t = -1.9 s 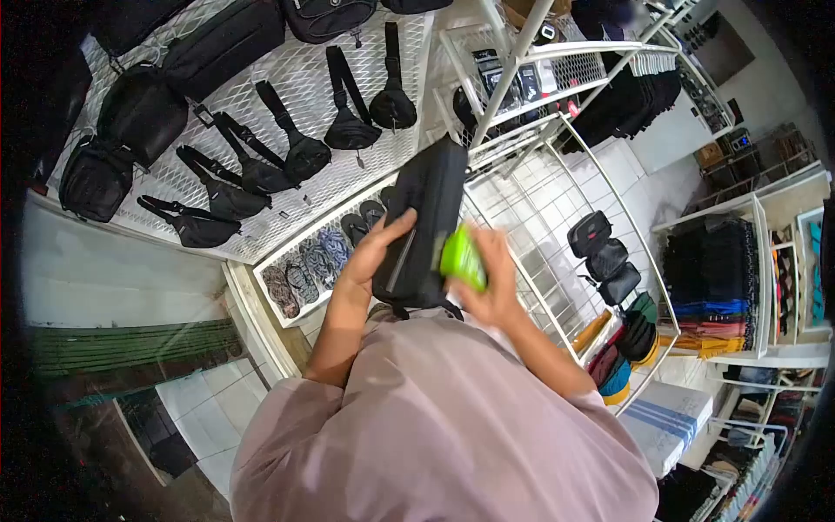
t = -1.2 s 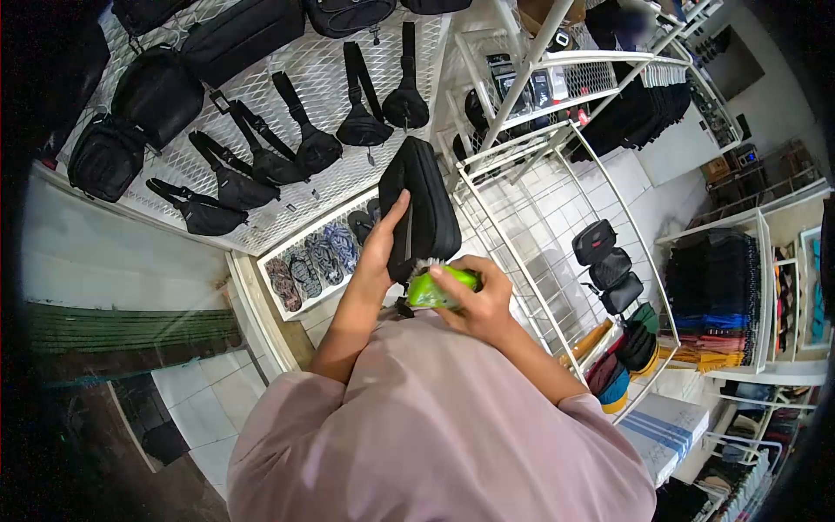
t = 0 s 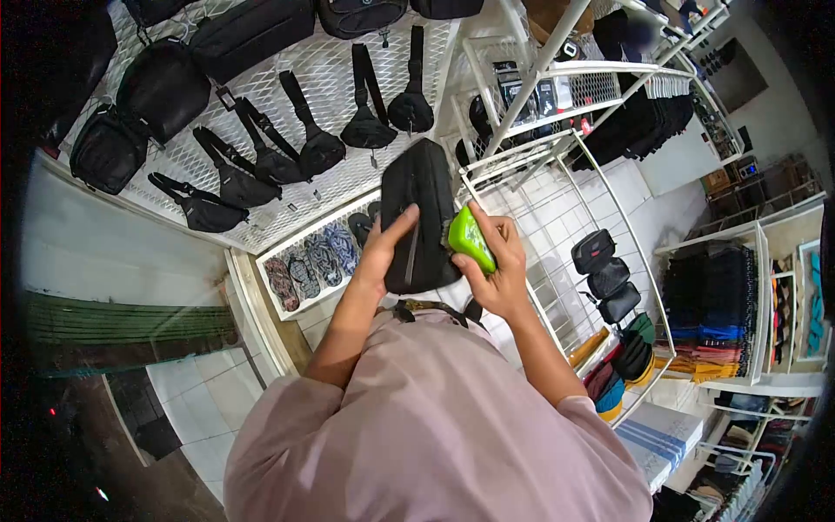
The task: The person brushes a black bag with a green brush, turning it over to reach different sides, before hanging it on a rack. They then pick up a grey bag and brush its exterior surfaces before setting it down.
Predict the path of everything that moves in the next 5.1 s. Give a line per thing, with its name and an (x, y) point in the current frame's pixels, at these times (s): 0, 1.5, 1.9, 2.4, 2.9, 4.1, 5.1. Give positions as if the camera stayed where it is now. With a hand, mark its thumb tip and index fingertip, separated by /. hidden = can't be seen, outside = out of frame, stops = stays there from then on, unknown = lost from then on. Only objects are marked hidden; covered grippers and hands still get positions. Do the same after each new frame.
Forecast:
black zippered pouch bag: (420, 217) (449, 236) (443, 238) (449, 247) (439, 240) (440, 243) (443, 226)
green scrub brush: (470, 240) (531, 187) (508, 217) (520, 219) (514, 223) (511, 230) (498, 228)
left hand: (415, 210)/(420, 198) (454, 261)/(432, 199) (428, 253)/(417, 226) (414, 249)/(407, 230) (423, 252)/(412, 230) (414, 255)/(414, 233) (439, 242)/(419, 203)
right hand: (456, 254)/(475, 201) (516, 190)/(546, 150) (495, 226)/(517, 180) (508, 224)/(525, 188) (492, 239)/(524, 191) (492, 244)/(525, 197) (465, 232)/(482, 218)

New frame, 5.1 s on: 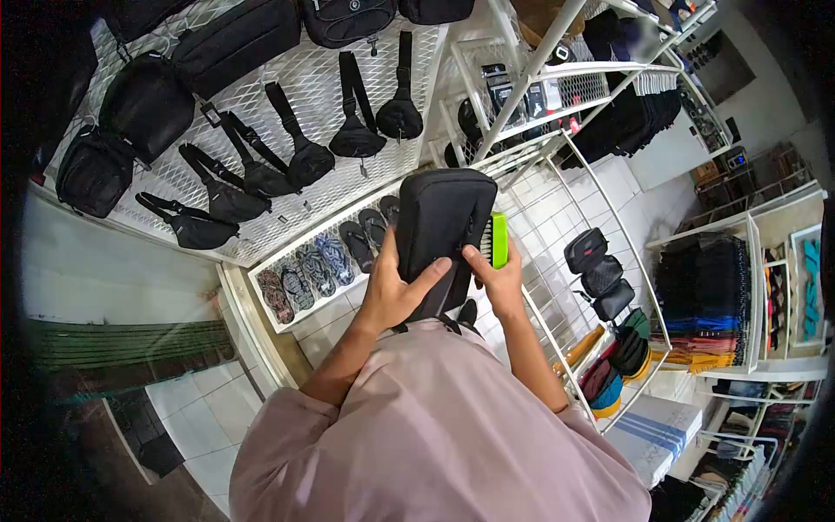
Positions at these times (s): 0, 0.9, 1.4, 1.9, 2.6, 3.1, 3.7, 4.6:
black zippered pouch bag: (441, 241) (469, 252) (505, 250) (522, 244) (525, 252) (532, 243) (529, 250) (536, 272)
green scrub brush: (496, 240) (560, 205) (567, 196) (580, 189) (599, 178) (589, 224) (594, 219) (604, 205)
left hand: (438, 259)/(415, 219) (445, 212)/(472, 216) (508, 218)/(505, 209) (520, 211)/(531, 215) (527, 221)/(526, 219) (531, 214)/(542, 221) (525, 217)/(540, 223) (540, 244)/(538, 238)
right hand: (463, 247)/(479, 231) (538, 221)/(561, 163) (550, 219)/(568, 162) (568, 205)/(585, 160) (583, 194)/(603, 156) (571, 246)/(594, 194) (579, 237)/(599, 193) (591, 216)/(611, 180)

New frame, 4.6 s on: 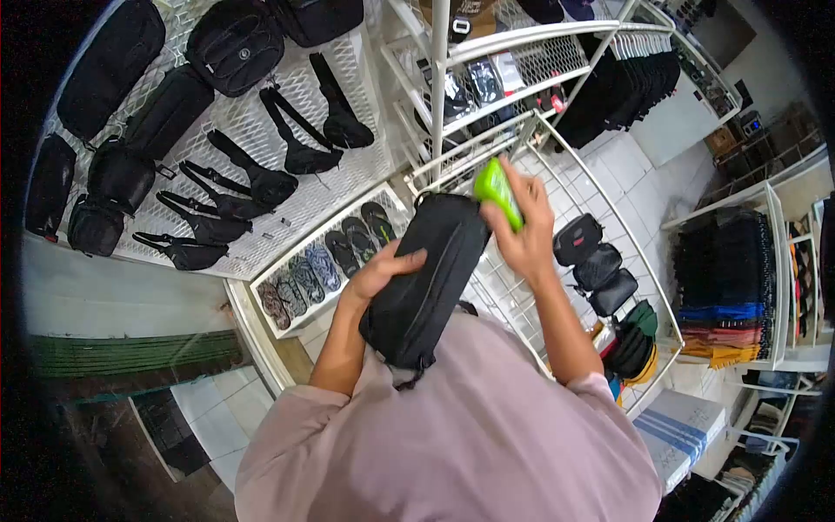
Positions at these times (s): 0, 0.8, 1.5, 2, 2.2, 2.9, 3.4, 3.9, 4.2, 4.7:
black zippered pouch bag: (425, 281) (419, 277) (422, 269) (412, 276) (406, 268) (338, 218) (321, 226) (320, 229) (334, 222) (344, 208)
green scrub brush: (497, 193) (469, 275) (453, 261) (454, 247) (434, 264) (370, 250) (345, 226) (355, 236) stops
left hand: (419, 251)/(435, 241) (411, 244)/(432, 229) (416, 235)/(433, 234) (412, 251)/(423, 237) (407, 241)/(418, 233) (319, 189)/(341, 190) (302, 199)/(324, 199) (302, 207)/(325, 209) (311, 202)/(335, 203) (327, 198)/(338, 195)
right hand: (480, 210)/(504, 160) (461, 288)/(475, 235) (439, 287)/(453, 224) (443, 271)/(451, 216) (420, 291)/(428, 231) (355, 267)/(376, 217) (333, 242)/(353, 192) (344, 249)/(357, 209) (350, 261)/(354, 219) (352, 258)/(360, 211)

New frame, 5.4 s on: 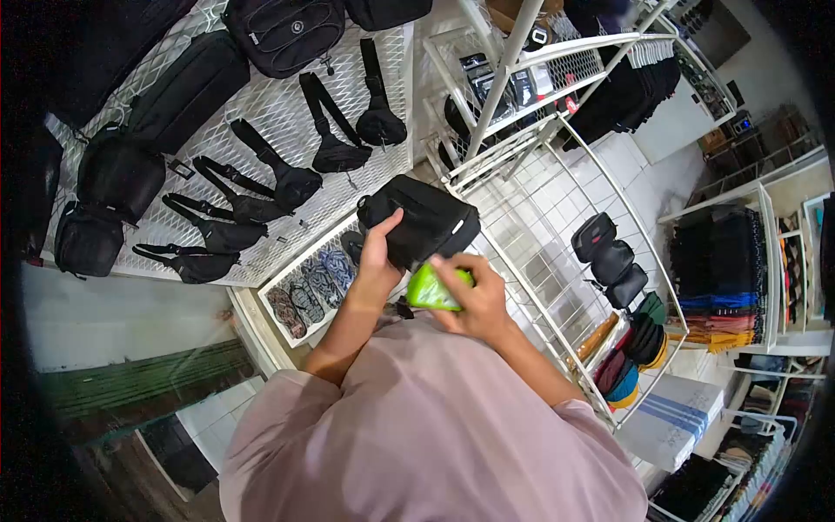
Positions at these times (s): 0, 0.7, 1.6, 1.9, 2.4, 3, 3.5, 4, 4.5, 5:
black zippered pouch bag: (421, 222) (418, 214) (436, 234) (453, 238) (466, 219) (481, 233) (476, 238) (486, 249) (474, 242) (451, 257)
green scrub brush: (437, 287) (434, 286) (533, 232) (511, 230) (524, 221) (514, 194) (516, 190) (543, 190) (465, 275) (511, 185)
left hand: (402, 211)/(415, 206) (395, 204)/(406, 197) (424, 220)/(424, 208) (437, 211)/(455, 212) (418, 186)/(468, 180) (460, 202)/(499, 210) (452, 205)/(499, 216) (472, 210)/(511, 225) (445, 218)/(491, 243) (439, 229)/(477, 240)
right hand: (437, 296)/(441, 249) (432, 299)/(426, 263) (522, 234)/(540, 208) (484, 241)/(511, 200) (495, 231)/(527, 186) (496, 213)/(526, 159) (497, 207)/(535, 153) (524, 206)/(558, 160) (455, 297)/(457, 240) (488, 193)/(527, 148)

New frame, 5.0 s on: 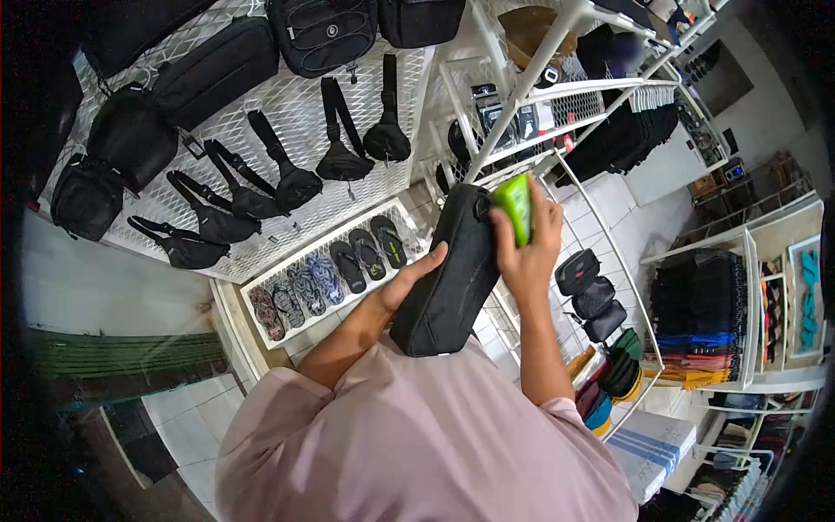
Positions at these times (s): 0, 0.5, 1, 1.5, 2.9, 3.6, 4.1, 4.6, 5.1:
black zippered pouch bag: (447, 271) (437, 259) (420, 262) (422, 267) (431, 262) (425, 244) (412, 240) (429, 257) (428, 254)
green scrub brush: (513, 209) (461, 265) (507, 230) (508, 222) (446, 302) (448, 293) (438, 291) (458, 240) (401, 325)
left hand: (441, 243)/(473, 258) (411, 224)/(460, 233) (376, 220)/(436, 229) (383, 228)/(441, 238) (392, 223)/(447, 229) (395, 207)/(437, 207) (387, 204)/(430, 203) (417, 221)/(455, 227) (418, 241)/(444, 229)
right hand: (491, 215)/(531, 177) (446, 282)/(471, 229) (481, 240)/(517, 197) (480, 236)/(523, 190) (430, 321)/(438, 268) (435, 313)/(441, 258) (423, 316)/(430, 263) (432, 275)/(452, 223) (403, 337)/(392, 288)

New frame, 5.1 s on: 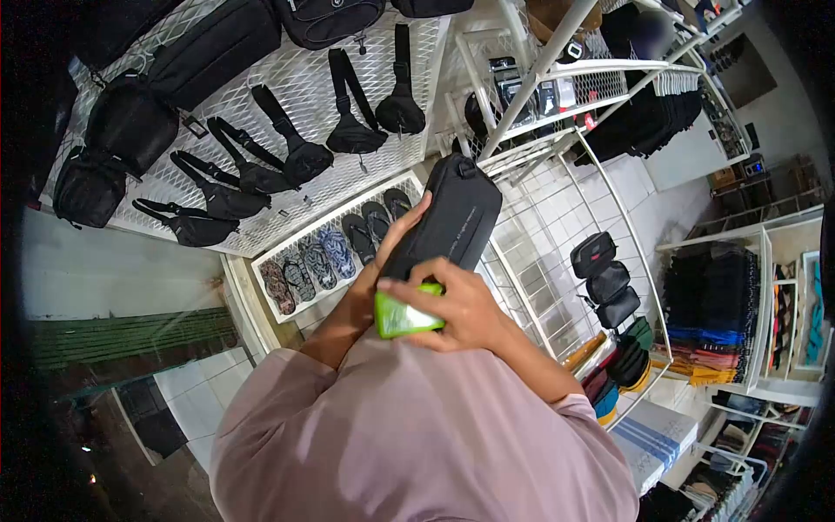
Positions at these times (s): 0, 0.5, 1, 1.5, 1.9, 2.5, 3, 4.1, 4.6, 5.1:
black zippered pouch bag: (438, 235) (418, 218) (447, 212) (483, 215) (489, 206) (480, 214) (461, 231) (434, 235) (480, 237) (469, 247)
green scrub brush: (407, 311) (459, 271) (488, 215) (507, 192) (495, 211) (528, 186) (495, 209) (499, 234) (544, 237) (533, 206)
left hand: (428, 221)/(456, 208) (389, 180)/(436, 178) (410, 177)/(463, 175) (459, 178)/(501, 184) (465, 171)/(509, 182) (469, 177)/(507, 192) (441, 192)/(487, 205) (388, 198)/(433, 200) (470, 217)/(453, 176) (476, 223)/(495, 226)
right hand: (409, 323)/(399, 271) (441, 295)/(452, 242) (470, 237)/(495, 190) (492, 210)/(516, 160) (487, 219)/(510, 167) (504, 204)/(538, 163) (481, 221)/(520, 174) (481, 242)/(482, 222) (503, 237)/(517, 219) (516, 207)/(550, 180)

